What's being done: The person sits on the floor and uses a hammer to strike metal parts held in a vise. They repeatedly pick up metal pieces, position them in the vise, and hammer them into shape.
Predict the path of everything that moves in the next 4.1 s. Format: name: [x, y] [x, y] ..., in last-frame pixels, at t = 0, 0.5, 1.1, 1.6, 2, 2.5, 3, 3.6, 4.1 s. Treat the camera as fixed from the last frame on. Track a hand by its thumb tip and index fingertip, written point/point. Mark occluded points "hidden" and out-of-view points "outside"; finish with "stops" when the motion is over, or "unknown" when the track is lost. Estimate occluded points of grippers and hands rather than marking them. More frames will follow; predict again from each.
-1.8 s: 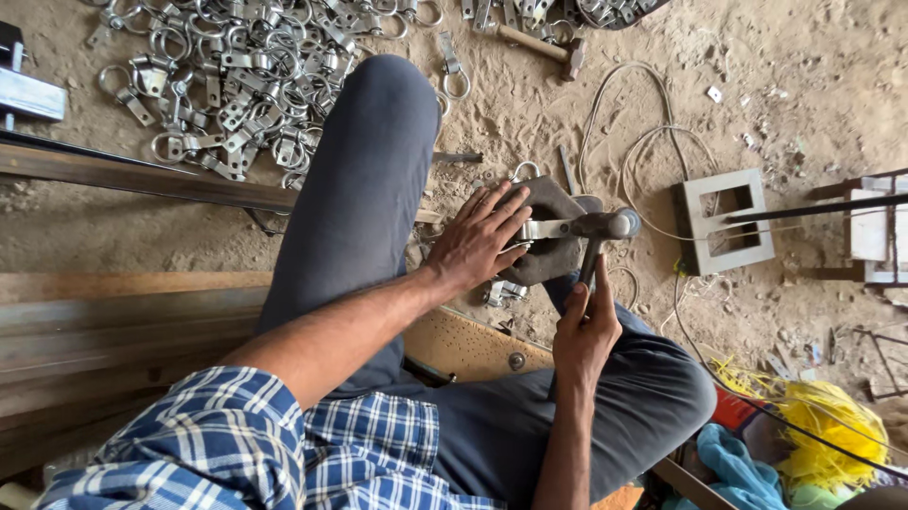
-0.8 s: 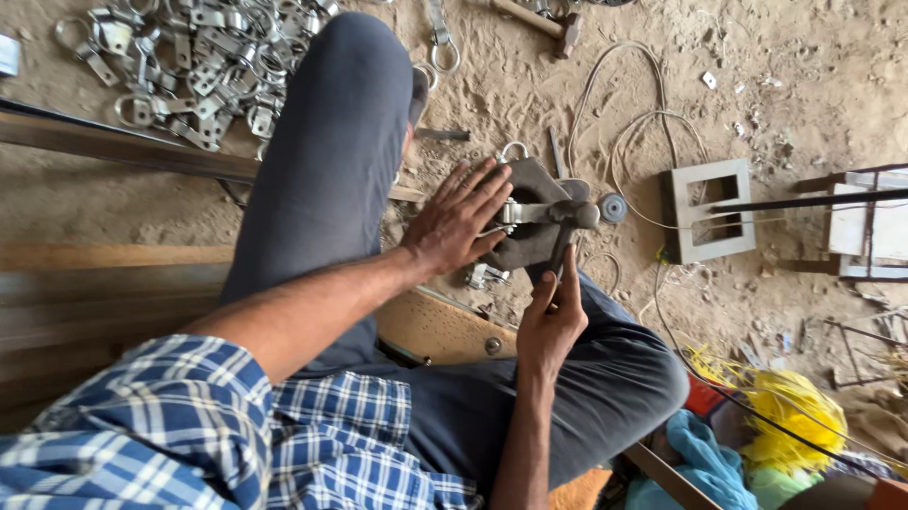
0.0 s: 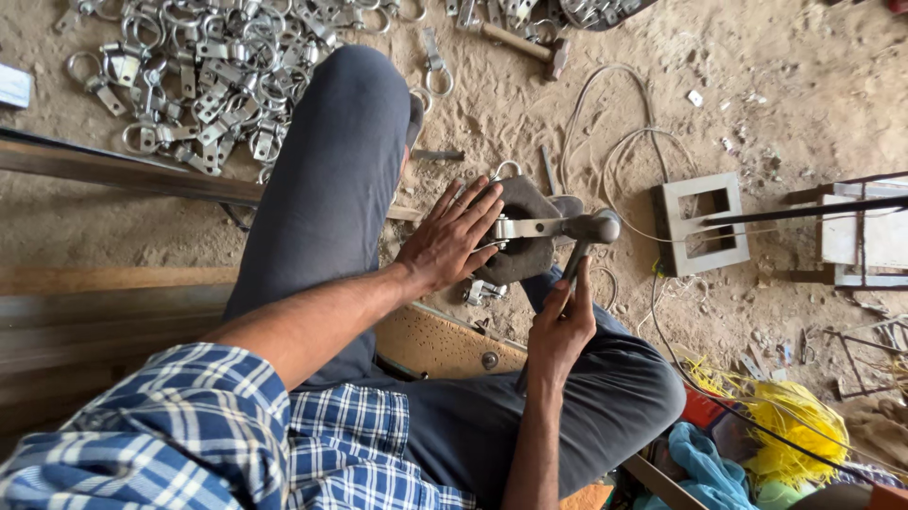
steel hammer with metal handle: [580, 251] [627, 321] [671, 446] outside outside [707, 359] [741, 439] [631, 336] [617, 243]
metal strap with ring: [521, 228] [527, 211] [505, 186] [505, 186] [505, 186] [505, 186] [505, 186] [505, 186] [515, 228]
steel punch: [402, 370] [402, 370] [450, 390] [363, 417] outside [442, 462] [518, 415] [505, 383] [505, 383]
left hand: [497, 248]/[499, 200] [520, 280]/[530, 209] [434, 423]/[454, 407] [308, 490]/[323, 457] outside [390, 496]/[409, 471] [494, 412]/[513, 407] [531, 313]/[535, 259] [497, 242]/[496, 183]
right hand: [565, 283]/[589, 258] [608, 349]/[630, 322] [659, 481]/[690, 437] outside outside [570, 448]/[630, 362] [707, 507]/[769, 452] [613, 380]/[648, 338] [593, 275]/[631, 246]

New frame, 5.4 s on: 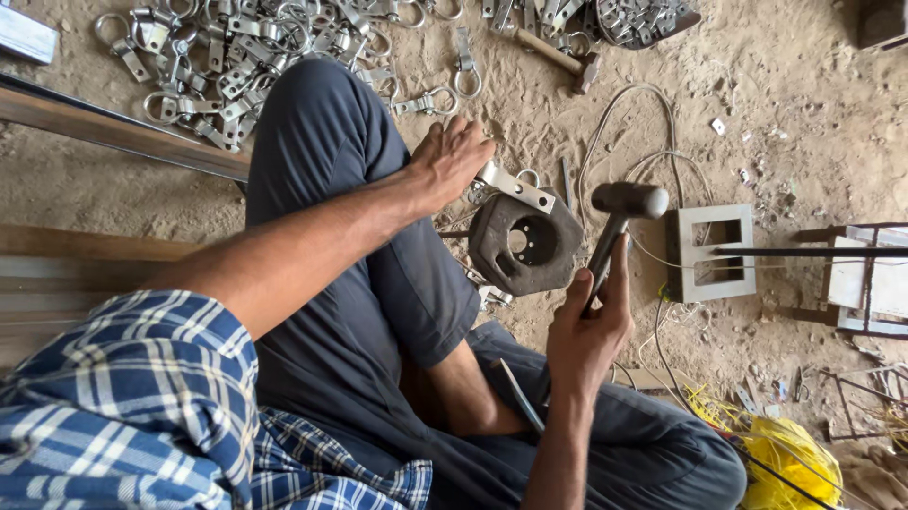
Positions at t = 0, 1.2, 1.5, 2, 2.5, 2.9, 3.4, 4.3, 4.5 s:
steel hammer with metal handle: [614, 231] [562, 221] [592, 214] [612, 270] [589, 301] [601, 301] [602, 293] [590, 243] [621, 272]
metal strap with ring: [504, 183] [508, 182] [508, 188] [519, 190] [500, 196] [563, 218] [553, 233] [534, 232] [545, 228]
left hand: [453, 163]/[487, 138] [461, 171]/[474, 153] [459, 170]/[471, 156] [463, 178]/[478, 161] [493, 212]/[505, 179] [538, 246]/[534, 220] [545, 269]/[531, 183] [541, 272]/[518, 184] [539, 270]/[522, 180]
right hand: [586, 271]/[627, 237] [543, 255]/[573, 220] [569, 267]/[594, 233] [607, 306]/[623, 272] [587, 328]/[592, 298] [594, 329]/[603, 297] [597, 324]/[615, 293] [576, 291]/[602, 253] [597, 291]/[592, 289]

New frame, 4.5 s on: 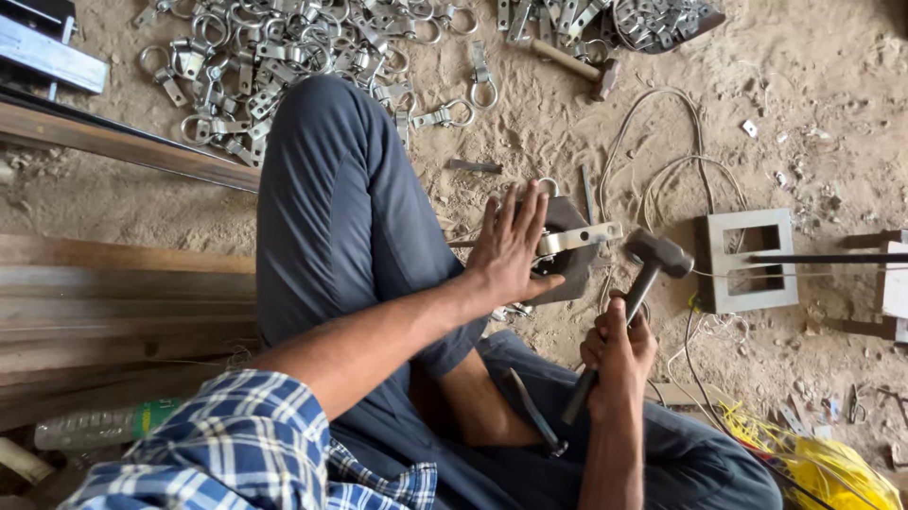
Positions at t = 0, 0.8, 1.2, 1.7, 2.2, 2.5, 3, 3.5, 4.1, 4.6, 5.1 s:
steel hammer with metal handle: [643, 283] [609, 285] [649, 270] [595, 273] [606, 285] [609, 280] [607, 277] [637, 275] [618, 260] [598, 275] [591, 281]
metal strap with ring: [563, 239] [554, 244] [556, 250] [549, 252] [546, 247] [536, 230] [541, 231] [555, 253] [551, 249] stops
left hand: [558, 282]/[540, 192] [538, 269]/[546, 190] [537, 306]/[532, 197] [536, 310]/[533, 197] [519, 304]/[529, 197] [492, 273]/[512, 184] [495, 277]/[509, 194] [543, 297]/[534, 201] [545, 297]/[536, 199] [543, 290]/[543, 196] [540, 265]/[539, 201]
right hand: [617, 303]/[612, 301] [590, 315]/[586, 320] [624, 313]/[619, 306] [592, 313]/[606, 290] [593, 335]/[620, 289] [598, 334]/[624, 288] [596, 334]/[621, 288] [619, 331]/[653, 292] [598, 313]/[624, 279] [587, 319]/[608, 283] [588, 326]/[610, 290]

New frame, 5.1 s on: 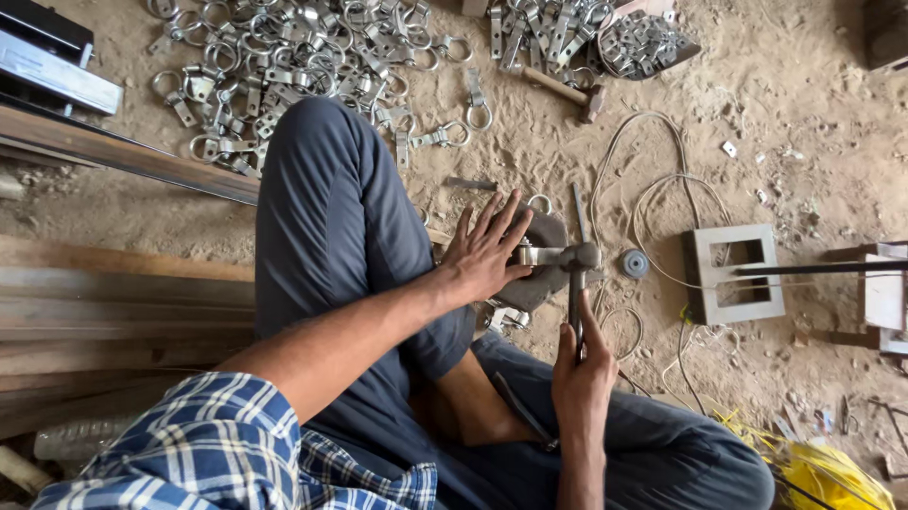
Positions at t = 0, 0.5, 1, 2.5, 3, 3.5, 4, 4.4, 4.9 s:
steel hammer with metal handle: [577, 280] [595, 279] [579, 278] [581, 285] [575, 287] [601, 278] [600, 279] [572, 274] [583, 269]
left hand: [530, 271]/[527, 209] [528, 275]/[525, 208] [530, 279]/[519, 201] [489, 187]/[483, 188] [521, 240]/[510, 190] [532, 290]/[535, 223] [522, 275]/[534, 215] [525, 273]/[528, 214] [522, 273]/[524, 214]

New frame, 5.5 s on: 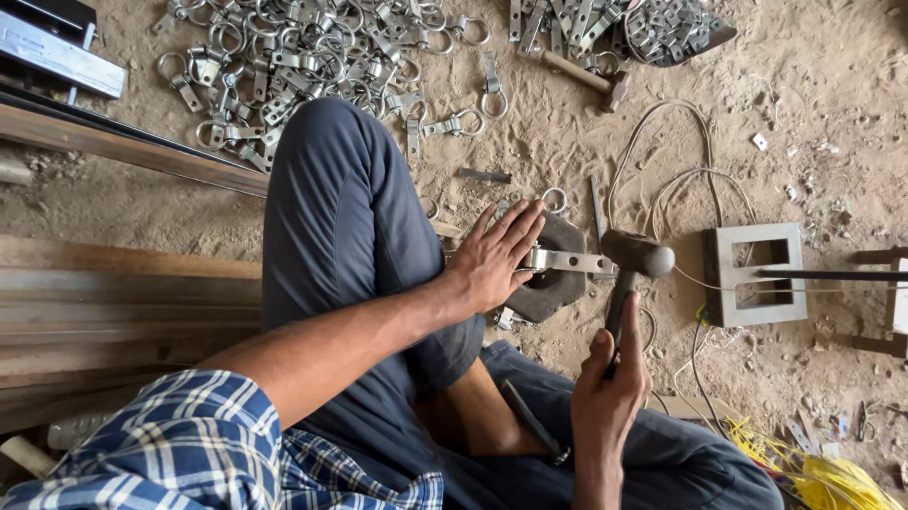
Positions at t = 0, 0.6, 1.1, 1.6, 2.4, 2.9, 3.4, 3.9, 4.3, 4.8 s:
steel hammer with metal handle: [626, 280] [606, 281] [629, 290] [618, 302] [637, 315] [644, 280] [587, 257] [672, 263] [593, 263] [650, 262]
left hand: [534, 274]/[540, 215] [536, 271]/[541, 213] [542, 279]/[546, 211] [523, 273]/[531, 217] [526, 238]/[512, 225] [538, 266]/[536, 204] [535, 269]/[534, 206] [545, 298]/[540, 214] [548, 298]/[544, 214] [545, 282]/[545, 216]
right hand: [603, 329]/[632, 295] [592, 334]/[613, 296] [607, 351]/[632, 313] [597, 350]/[622, 317] [619, 352]/[646, 326] [623, 331]/[656, 295] [574, 310]/[591, 270] [644, 320]/[682, 283] [583, 314]/[604, 279] [646, 294]/[653, 304]

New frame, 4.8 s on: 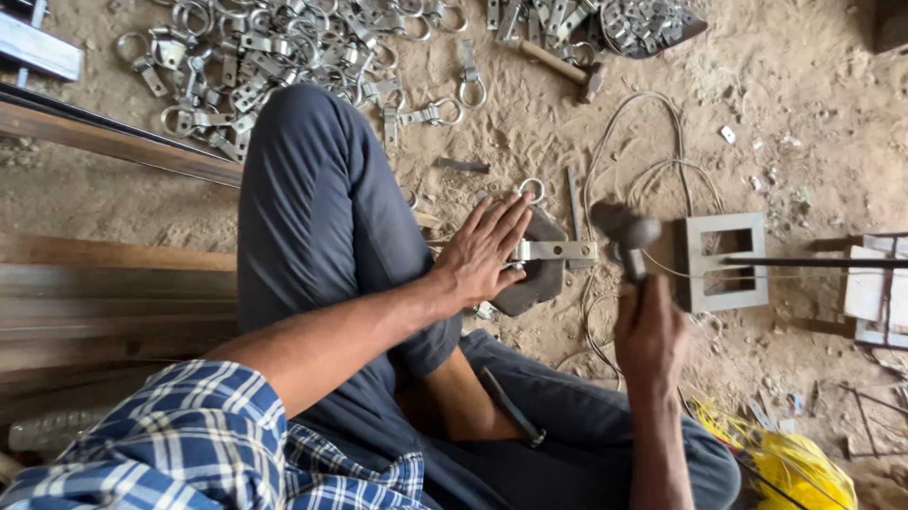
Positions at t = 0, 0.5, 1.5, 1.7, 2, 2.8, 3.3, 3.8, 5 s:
steel hammer with metal handle: [630, 252] [630, 254] [587, 264] [622, 244] [669, 328] [594, 325] [605, 307] [602, 300] [612, 230]
metal strap with ring: [539, 249] [536, 247] [528, 249] [535, 245] [477, 176] [494, 150] [484, 141] [508, 166] [509, 207]
left hand: [528, 273]/[527, 208] [522, 262]/[518, 198] [516, 264]/[514, 196] [521, 256]/[511, 202] [478, 186]/[461, 178] [482, 166]/[495, 179] [477, 165]/[487, 174] [508, 198]/[497, 202] [462, 204]/[489, 176]
right hand: [626, 283]/[633, 292] [634, 289]/[633, 304] [597, 296]/[612, 301] [626, 280]/[620, 295] [683, 311]/[674, 315] [601, 319]/[579, 313] [606, 312]/[582, 310] [595, 315]/[575, 309] [576, 276]/[572, 280]

